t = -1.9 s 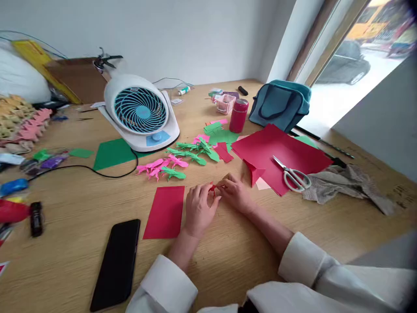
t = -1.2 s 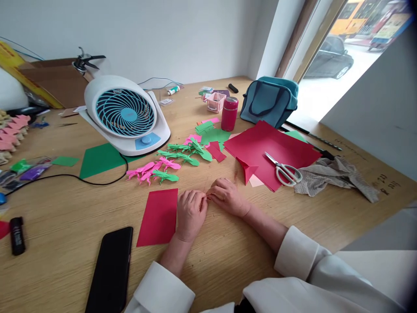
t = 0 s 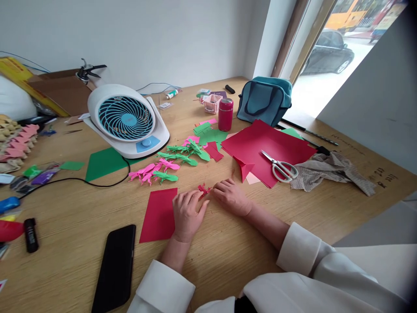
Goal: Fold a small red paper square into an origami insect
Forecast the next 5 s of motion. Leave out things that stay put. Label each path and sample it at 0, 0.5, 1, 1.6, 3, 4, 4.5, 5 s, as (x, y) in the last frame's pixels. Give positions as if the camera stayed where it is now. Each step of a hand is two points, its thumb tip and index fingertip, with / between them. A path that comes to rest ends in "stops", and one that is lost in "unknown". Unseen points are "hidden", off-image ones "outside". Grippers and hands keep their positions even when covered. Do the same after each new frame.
folded red paper square: (245, 169) (242, 166) (241, 169) (220, 206) (219, 194) (223, 198) (224, 201) (219, 207)
left hand: (205, 200)/(204, 193) (199, 203)/(198, 204) (214, 205)/(215, 207) (226, 203)/(220, 200) (211, 201)/(214, 202) (218, 202)/(219, 202) (226, 207)/(225, 196) (217, 202)/(212, 193)
right hand: (212, 194)/(212, 195) (239, 170)/(239, 161) (244, 165)/(239, 167) (223, 202)/(220, 201) (228, 197)/(226, 195) (225, 205)/(222, 190) (224, 202)/(228, 193) (222, 206)/(222, 202)

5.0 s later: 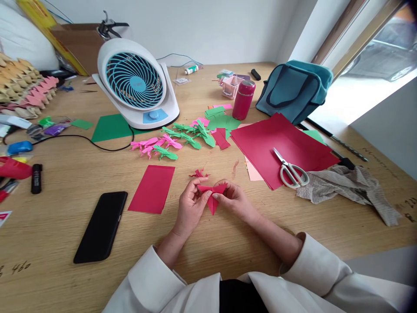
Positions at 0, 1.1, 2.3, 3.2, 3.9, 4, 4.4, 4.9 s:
folded red paper square: (212, 196) (215, 193) (215, 195) (189, 183) (215, 204) (217, 205) (219, 210) (221, 210)
left hand: (210, 190)/(207, 180) (212, 191)/(215, 184) (209, 192)/(212, 194) (180, 179)/(183, 181) (207, 195)/(208, 202) (208, 197)/(209, 202) (212, 201)/(214, 202) (210, 218)/(214, 210)
right hand: (213, 194)/(215, 191) (219, 184)/(220, 187) (215, 192)/(215, 185) (206, 219)/(200, 198) (241, 184)/(237, 183) (236, 187)/(232, 185) (225, 201)/(224, 194) (222, 205)/(221, 193)

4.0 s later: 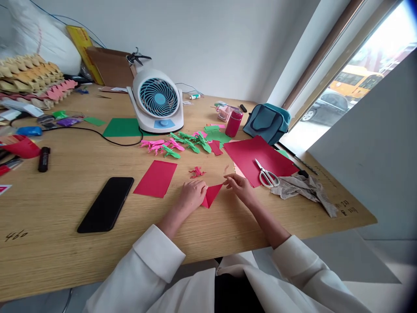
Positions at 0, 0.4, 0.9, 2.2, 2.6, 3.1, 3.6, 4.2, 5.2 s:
left hand: (205, 187)/(205, 193) (207, 191)/(209, 192) (204, 204)/(208, 199) (204, 201)/(209, 194) (204, 201)/(209, 195) (204, 201)/(209, 195) (204, 201)/(209, 195) (204, 201)/(210, 194) (204, 204)/(209, 200)
right hand: (227, 178)/(224, 179) (218, 191)/(217, 187) (215, 195)/(215, 187) (218, 198)/(211, 196) (216, 201)/(211, 202) (216, 197)/(210, 193) (216, 197)/(208, 194) (217, 202)/(206, 194) (217, 202)/(207, 195)

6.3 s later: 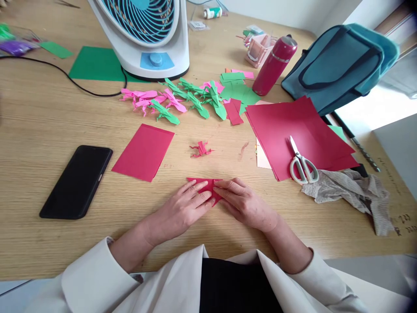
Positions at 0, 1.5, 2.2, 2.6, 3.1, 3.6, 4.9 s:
folded red paper square: (210, 189) (214, 192) (216, 194) (217, 194) (217, 194) (215, 191) (212, 194)
left hand: (202, 206)/(217, 201) (206, 204)/(216, 201) (215, 197)/(216, 199) (216, 198)/(218, 197) (216, 199)/(218, 198) (211, 203)/(220, 195) (210, 215)/(217, 212)
right hand: (222, 201)/(211, 191) (224, 196)/(212, 188) (224, 197)/(215, 192) (224, 197)/(216, 193) (229, 202)/(219, 196) (233, 204)/(224, 200) (227, 206)/(218, 200)

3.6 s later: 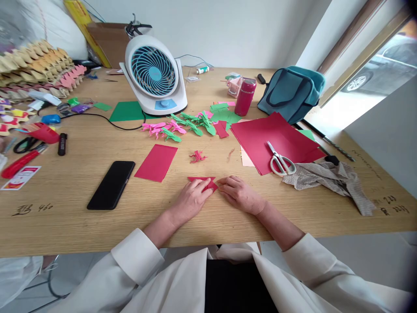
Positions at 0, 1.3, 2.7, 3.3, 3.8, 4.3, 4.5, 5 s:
left hand: (207, 195)/(214, 189) (205, 201)/(211, 200) (204, 180)/(201, 182) (203, 182)/(201, 184) (200, 179)/(201, 184) (196, 177)/(186, 187) (200, 176)/(194, 183) (209, 185)/(205, 184)

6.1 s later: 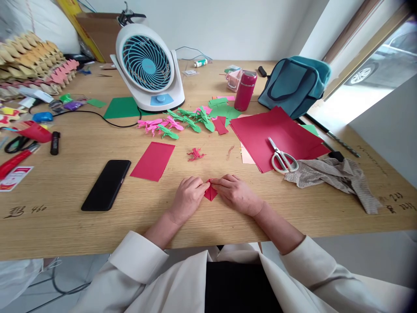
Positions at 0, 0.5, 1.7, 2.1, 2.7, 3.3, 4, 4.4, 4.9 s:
left hand: (206, 188)/(210, 186) (207, 191)/(214, 186) (206, 196)/(213, 190) (203, 196)/(213, 190) (202, 198)/(215, 193) stops
right hand: (218, 193)/(210, 188) (218, 193)/(210, 189) (220, 191)/(212, 187) (222, 191)/(212, 186) (221, 192)/(212, 186) (221, 194)/(213, 188) (223, 195)/(213, 188) (225, 199)/(213, 192) (224, 204)/(213, 198)

